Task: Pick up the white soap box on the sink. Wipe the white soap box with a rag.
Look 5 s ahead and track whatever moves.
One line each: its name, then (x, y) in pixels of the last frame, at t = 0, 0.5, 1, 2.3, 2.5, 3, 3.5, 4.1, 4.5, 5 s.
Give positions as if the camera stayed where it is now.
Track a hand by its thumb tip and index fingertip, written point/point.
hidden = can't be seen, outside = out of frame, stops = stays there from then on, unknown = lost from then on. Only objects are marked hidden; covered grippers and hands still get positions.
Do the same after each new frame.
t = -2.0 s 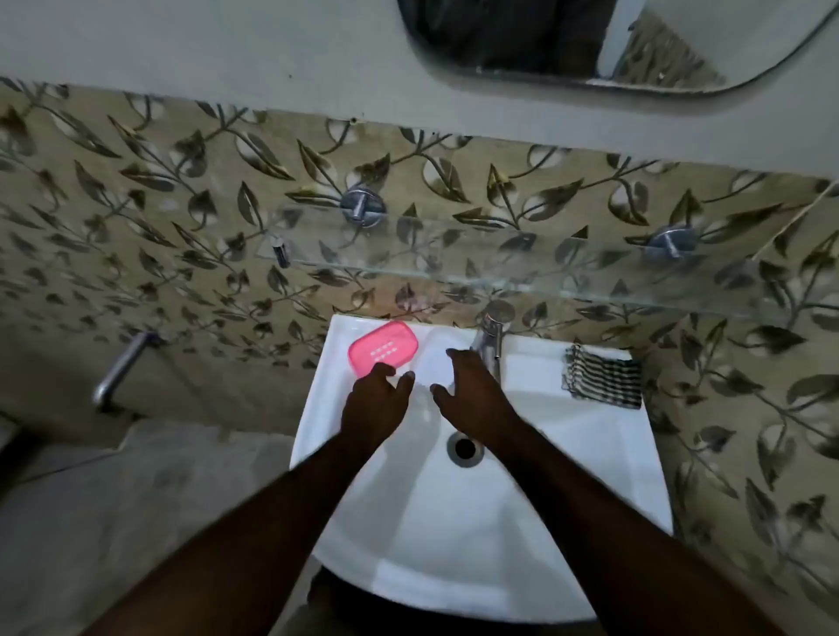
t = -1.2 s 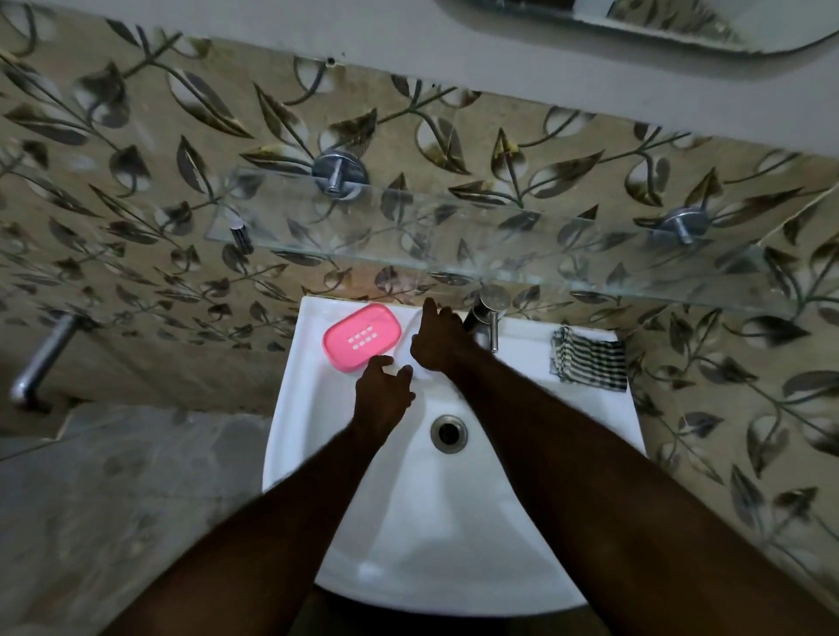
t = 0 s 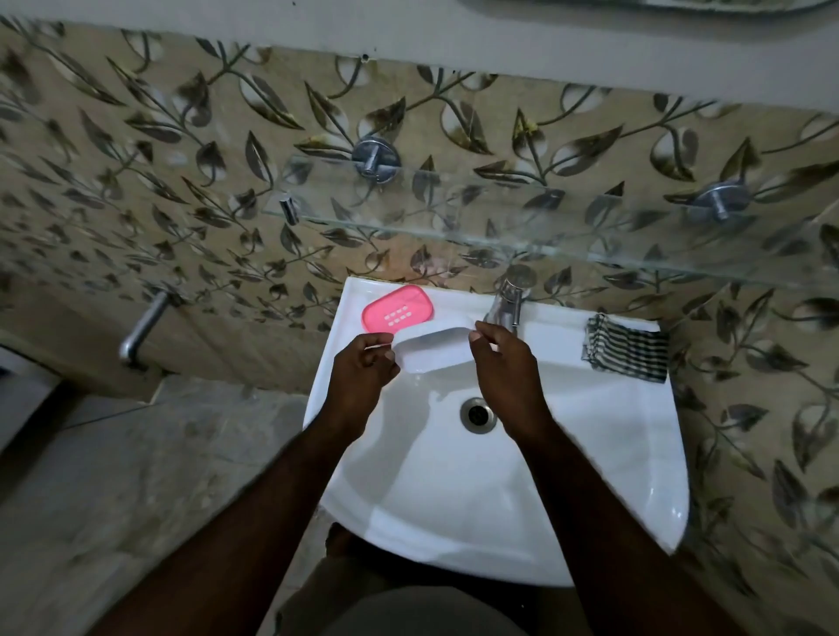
white plastic soap box: (431, 348) (448, 345) (471, 330) (546, 324) (539, 323) (531, 332) (507, 316) (507, 318) (511, 343) (493, 362)
black and white checkered rag: (627, 348) (627, 348) (627, 348) (627, 348) (627, 348) (627, 348) (630, 349) (607, 335) (553, 343) (514, 347)
left hand: (390, 355)/(394, 342) (402, 349)/(403, 345) (419, 343)/(415, 318) (439, 320)/(448, 310) (464, 320)/(462, 305) (531, 312)/(550, 328) (488, 300)/(529, 301) (480, 281)/(524, 296) (491, 309)/(533, 320) (462, 312)/(526, 325)
right hand: (476, 331)/(474, 322) (484, 337)/(493, 337) (502, 332)/(521, 323) (529, 347)/(558, 323) (522, 345)/(547, 320) (572, 283)/(549, 299) (573, 339)/(607, 340) (614, 315)/(614, 323) (566, 328)/(549, 317) (504, 338)/(502, 320)

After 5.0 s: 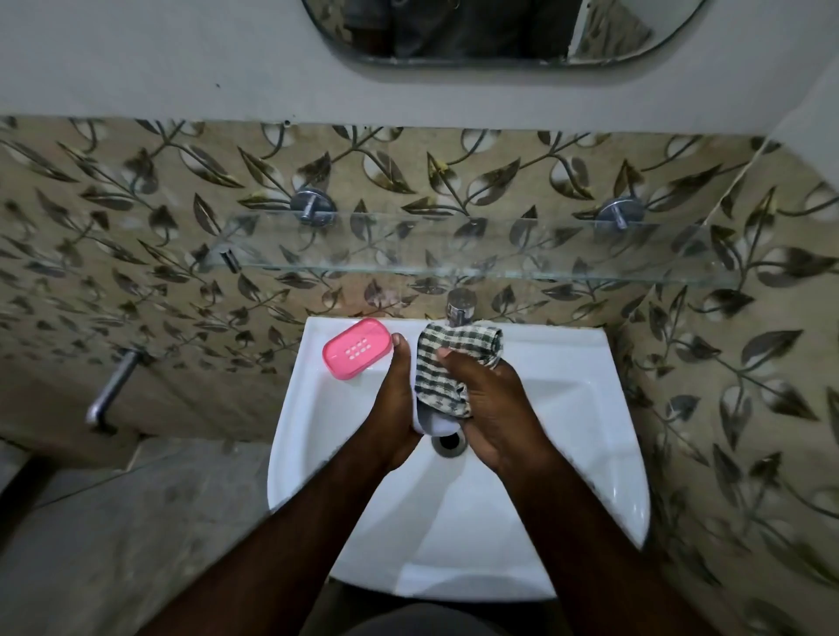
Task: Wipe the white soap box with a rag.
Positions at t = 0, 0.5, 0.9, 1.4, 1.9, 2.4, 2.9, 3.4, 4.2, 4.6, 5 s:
white plastic soap box: (434, 380) (405, 342) (374, 358) (379, 346) (383, 361) (375, 364) (361, 344) (367, 356) (377, 349) (374, 351) (383, 357)
black and white checkered rag: (455, 365) (409, 334) (377, 347) (361, 377) (376, 379) (365, 410) (356, 417) (373, 421) (385, 349) (375, 351) (390, 344)
left hand: (401, 337)/(461, 342) (379, 284)/(430, 302) (352, 308)/(406, 324) (349, 305)/(406, 319) (359, 314)/(416, 330) (346, 322)/(388, 330) (336, 298)/(367, 305) (353, 303)/(387, 316) (359, 298)/(410, 312) (356, 299)/(406, 309) (369, 308)/(415, 316)
right hand: (438, 357)/(436, 340) (396, 335)/(394, 315) (369, 346)/(372, 326) (353, 388)/(343, 379) (367, 379)/(360, 366) (378, 416)/(370, 413) (368, 421)/(356, 402) (381, 425)/(379, 401) (376, 343)/(368, 330) (370, 350)/(364, 333) (383, 350)/(377, 330)

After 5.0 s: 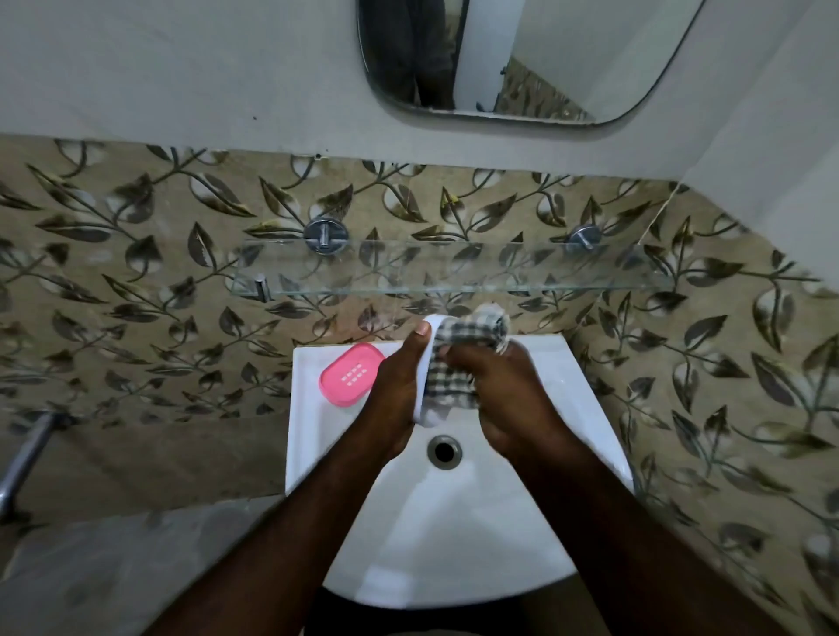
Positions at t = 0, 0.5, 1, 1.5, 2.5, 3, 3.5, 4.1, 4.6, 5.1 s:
white plastic soap box: (437, 368) (443, 366) (436, 348) (437, 352) (436, 358) (438, 360) (452, 358) (444, 362) (438, 338) (441, 356)
black and white checkered rag: (465, 351) (475, 337) (455, 362) (456, 362) (441, 435) (446, 410) (462, 398) (445, 412) (450, 372) (461, 341)
left hand: (427, 323)/(456, 328) (430, 323)/(458, 321) (421, 307)/(450, 313) (419, 307)/(455, 316) (422, 315)/(437, 328) (427, 317)/(444, 333) (448, 318)/(463, 336) (436, 321)/(447, 344) (417, 296)/(444, 311) (421, 309)/(456, 310)
right hand: (447, 360)/(440, 342) (455, 342)/(448, 320) (433, 369)/(424, 343) (439, 369)/(427, 343) (443, 431)/(424, 403) (433, 425)/(428, 403) (440, 415)/(439, 401) (440, 429)/(437, 415) (438, 389)/(444, 378) (442, 355)/(433, 323)

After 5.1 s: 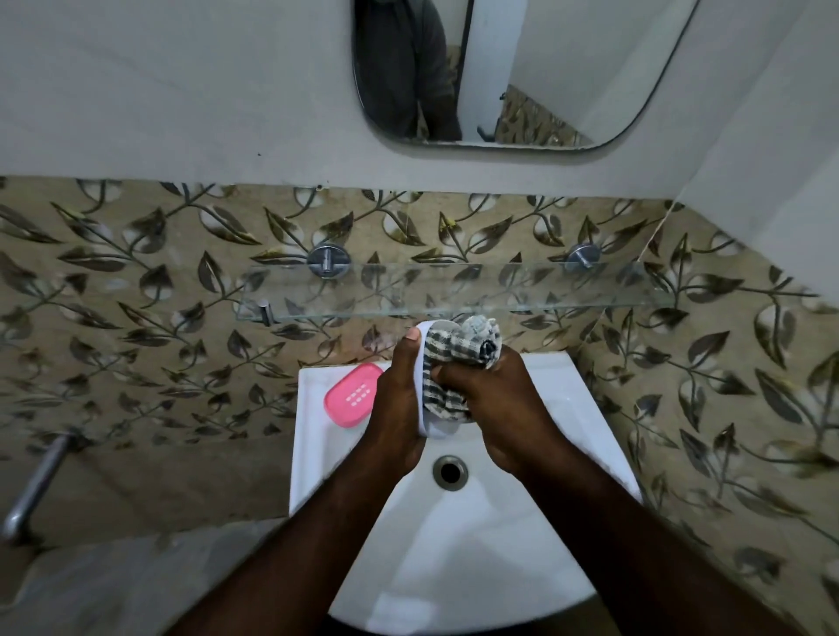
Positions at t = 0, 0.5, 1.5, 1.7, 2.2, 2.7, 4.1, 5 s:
white plastic soap box: (439, 376) (434, 367) (424, 385) (429, 383) (423, 374) (420, 380) (415, 351) (425, 371)
black and white checkered rag: (458, 362) (441, 427) (461, 402) (434, 415) (415, 425) (429, 434) (418, 412) (429, 410)
left hand: (418, 331)/(454, 330) (419, 325)/(437, 337) (388, 358)/(434, 356) (410, 358)/(446, 379) (394, 353)/(433, 363) (400, 356)/(429, 357) (393, 323)/(419, 334) (415, 345)/(444, 357)
right hand: (438, 375)/(430, 344) (433, 435)/(445, 416) (445, 412)/(453, 393) (417, 429)/(408, 398) (395, 429)/(385, 407) (427, 442)/(423, 423) (416, 415)/(400, 385) (423, 416)/(415, 409)

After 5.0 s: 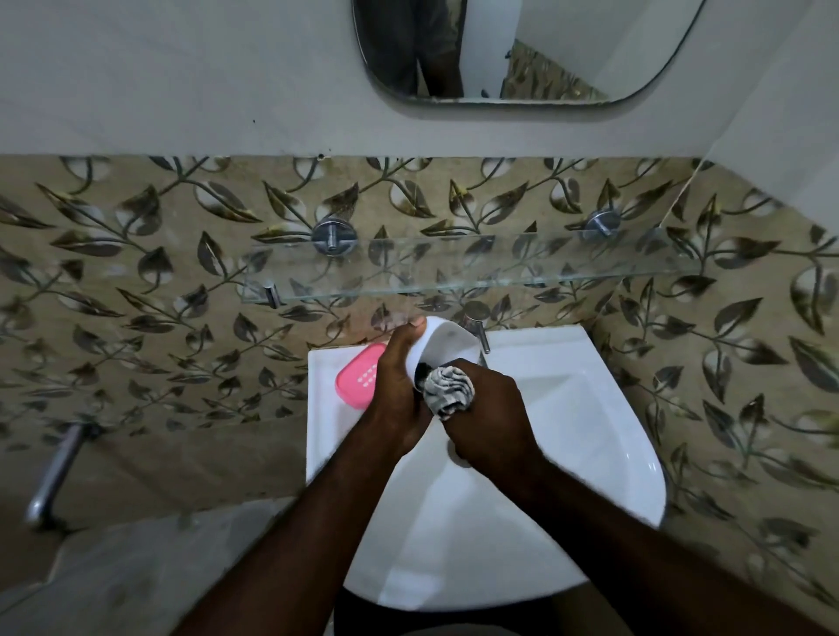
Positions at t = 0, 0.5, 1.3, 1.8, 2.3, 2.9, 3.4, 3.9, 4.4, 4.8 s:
white plastic soap box: (442, 350) (435, 339) (414, 330) (434, 334) (431, 328) (429, 346) (430, 349) (436, 350) (434, 342) (450, 356)
black and white checkered rag: (447, 391) (429, 399) (428, 401) (436, 415) (431, 404) (456, 358) (429, 386) (432, 406) (429, 400) (441, 339)
left hand: (430, 323)/(461, 335) (411, 307)/(436, 313) (393, 308)/(418, 317) (421, 299)/(444, 317) (421, 293)/(438, 312) (403, 304)/(443, 318) (403, 316)/(442, 334) (403, 315)/(455, 340) (402, 304)/(451, 324) (422, 311)/(470, 316)
right hand: (441, 397)/(433, 391) (413, 403)/(403, 373) (418, 408)/(400, 386) (445, 407)/(430, 398) (438, 401)/(429, 391) (441, 362)/(433, 342) (421, 408)/(426, 401) (446, 406)/(432, 402) (436, 406)/(428, 398) (457, 339)/(449, 322)

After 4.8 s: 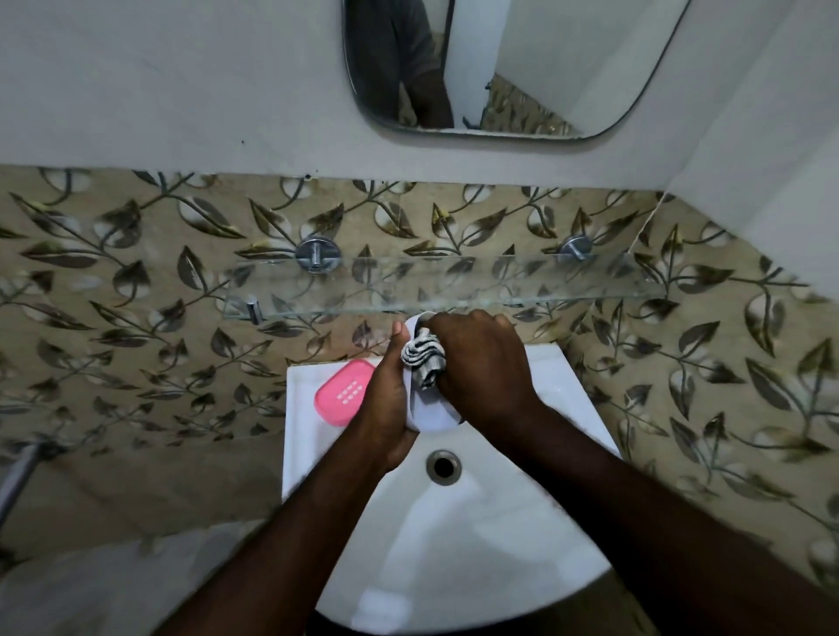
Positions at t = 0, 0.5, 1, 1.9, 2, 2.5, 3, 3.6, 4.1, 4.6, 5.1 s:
white plastic soap box: (431, 374) (407, 358) (414, 370) (433, 363) (433, 366) (431, 350) (424, 377) (484, 368) (480, 352) (480, 351) (500, 365)
black and white checkered rag: (423, 357) (407, 392) (421, 388) (431, 335) (433, 339) (431, 363) (445, 387) (546, 366) (542, 326) (547, 327) (534, 338)
left hand: (404, 329)/(451, 335) (377, 328)/(434, 348) (386, 331)/(429, 345) (406, 320)/(447, 326) (413, 323)/(454, 327) (402, 311)/(458, 327) (397, 339)/(445, 345) (514, 365)/(479, 328) (498, 363)/(480, 319) (509, 368)/(491, 323) (513, 393)/(528, 352)
right hand: (438, 358)/(431, 341) (395, 404)/(402, 399) (404, 408)/(427, 410) (431, 339)/(426, 320) (439, 342)/(439, 326) (414, 376)/(410, 349) (425, 413)/(429, 413) (517, 338)/(487, 334) (510, 318)/(517, 313) (527, 321)/(531, 307) (529, 344)/(512, 302)

